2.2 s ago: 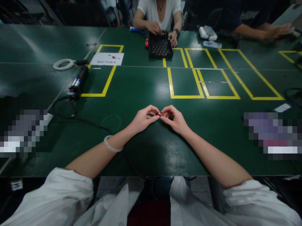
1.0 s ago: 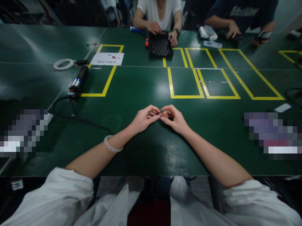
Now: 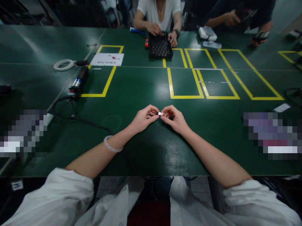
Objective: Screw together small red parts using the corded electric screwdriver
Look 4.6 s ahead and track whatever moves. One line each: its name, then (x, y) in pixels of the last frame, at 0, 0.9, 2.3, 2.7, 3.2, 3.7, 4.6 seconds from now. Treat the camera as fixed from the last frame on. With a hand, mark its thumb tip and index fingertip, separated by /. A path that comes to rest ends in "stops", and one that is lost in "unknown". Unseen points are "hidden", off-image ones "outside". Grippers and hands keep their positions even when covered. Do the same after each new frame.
corded electric screwdriver: (79, 81) (79, 81) (79, 80) (84, 82) (144, 96) (158, 101) (158, 101)
left hand: (160, 117)/(158, 113) (160, 117)/(158, 114) (87, 94)/(75, 88) (89, 97)/(82, 91) (144, 116)/(141, 101) (155, 122)/(154, 106) (158, 120)/(155, 106)

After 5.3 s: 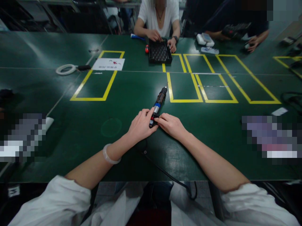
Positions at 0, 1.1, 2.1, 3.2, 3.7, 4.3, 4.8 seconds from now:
corded electric screwdriver: (158, 107) (159, 106) (102, 89) (83, 85) stops
left hand: (157, 125)/(155, 109) (159, 124)/(155, 108) (107, 101)/(98, 95) (148, 104)/(151, 104) (159, 117)/(160, 117) (159, 122)/(158, 119) (159, 121)/(159, 118)
right hand: (158, 123)/(154, 122) (158, 119)/(160, 121) (161, 120)/(159, 121) (160, 122)/(159, 118) (158, 124)/(159, 121) (159, 123)/(160, 119) (160, 121)/(161, 119)

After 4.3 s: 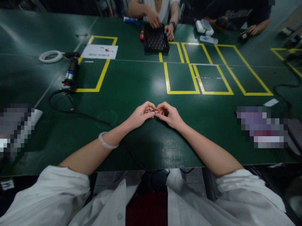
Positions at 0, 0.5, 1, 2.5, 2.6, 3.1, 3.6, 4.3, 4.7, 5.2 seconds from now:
corded electric screwdriver: (71, 73) (71, 73) (71, 73) (71, 73) (71, 73) (71, 73) (121, 82) (157, 97) stops
left hand: (156, 113)/(155, 110) (156, 112)/(155, 109) (157, 114)/(157, 108) (106, 83)/(92, 71) (95, 86)/(74, 74) (86, 91)/(70, 87) (128, 104)/(123, 91) (156, 119)/(157, 102) (156, 120)/(155, 102) (158, 117)/(155, 100)
right hand: (155, 115)/(157, 111) (156, 112)/(158, 111) (157, 111)/(158, 112) (156, 113)/(157, 111) (156, 113)/(157, 111) (157, 113)/(157, 111) (157, 113)/(159, 109) (161, 114)/(163, 112) (159, 114)/(159, 114) (161, 113)/(158, 112)

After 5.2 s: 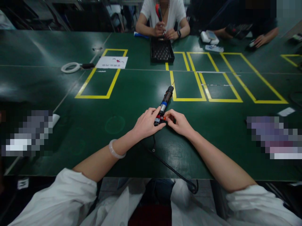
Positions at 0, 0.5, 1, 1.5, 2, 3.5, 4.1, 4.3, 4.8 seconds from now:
corded electric screwdriver: (164, 105) (161, 102) (109, 87) (89, 83) stops
left hand: (164, 123)/(161, 107) (159, 118)/(158, 103) (112, 99)/(106, 91) (94, 94)/(86, 88) (113, 87)/(112, 86) (162, 114)/(163, 115) (164, 120)/(163, 116) stops

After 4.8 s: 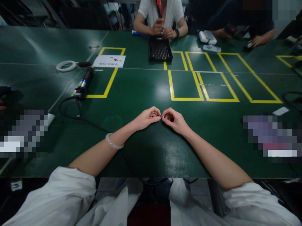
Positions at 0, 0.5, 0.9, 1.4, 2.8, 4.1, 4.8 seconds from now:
corded electric screwdriver: (84, 82) (84, 82) (84, 82) (84, 82) (84, 82) (132, 90) (163, 103)
left hand: (161, 119)/(160, 116) (161, 120)/(160, 115) (161, 121)/(160, 116) (161, 120)/(160, 115) (150, 105)/(152, 102) (136, 108)/(130, 98) (160, 122)/(159, 107)

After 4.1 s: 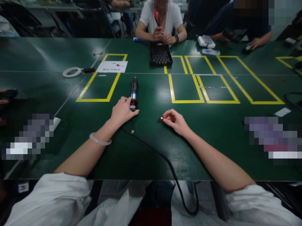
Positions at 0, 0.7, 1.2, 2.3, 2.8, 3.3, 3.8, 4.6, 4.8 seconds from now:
corded electric screwdriver: (134, 94) (163, 106) (164, 106) (123, 93) (89, 87) stops
left hand: (138, 111)/(132, 101) (161, 124)/(160, 110) (160, 123)/(160, 109) (123, 106)/(116, 96) (93, 98)/(82, 92) (106, 90)/(103, 89) (163, 118)/(166, 110) (164, 118)/(162, 118) (164, 119)/(163, 118)

